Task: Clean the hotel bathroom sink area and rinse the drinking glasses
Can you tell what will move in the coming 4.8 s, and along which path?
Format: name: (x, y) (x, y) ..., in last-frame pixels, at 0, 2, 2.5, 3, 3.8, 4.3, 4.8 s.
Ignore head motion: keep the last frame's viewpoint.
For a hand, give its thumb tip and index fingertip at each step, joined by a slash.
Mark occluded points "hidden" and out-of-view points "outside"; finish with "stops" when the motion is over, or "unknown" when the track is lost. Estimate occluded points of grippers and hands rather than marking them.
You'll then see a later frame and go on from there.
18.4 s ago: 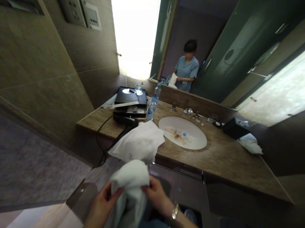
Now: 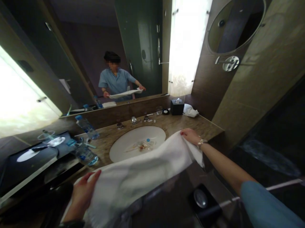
white towel: (138, 176) (161, 159) (165, 161) (168, 154) (163, 176) (159, 198) (147, 218)
right hand: (186, 136)/(182, 136) (205, 136)/(200, 135) (203, 149)/(203, 148) (204, 132)/(205, 131) unknown

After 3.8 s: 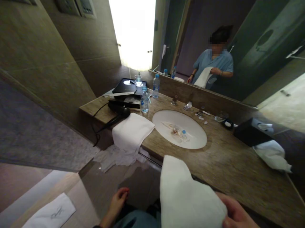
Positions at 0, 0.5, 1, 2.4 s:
white towel: (177, 170) (163, 179) (143, 173) hidden
white towel with embroidered logo: (132, 131) (132, 131) (132, 131) (168, 154)
left hand: (128, 191)/(128, 190) (82, 203)/(87, 202) (93, 186)/(97, 184) (140, 131)/(141, 132)

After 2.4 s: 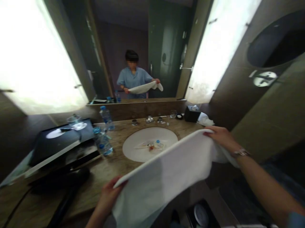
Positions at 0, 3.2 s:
white towel with embroidered logo: (164, 176) (170, 161)
left hand: (125, 181)/(126, 180) (130, 181)/(120, 183)
right hand: (206, 134)/(204, 131) (170, 151)/(169, 149)

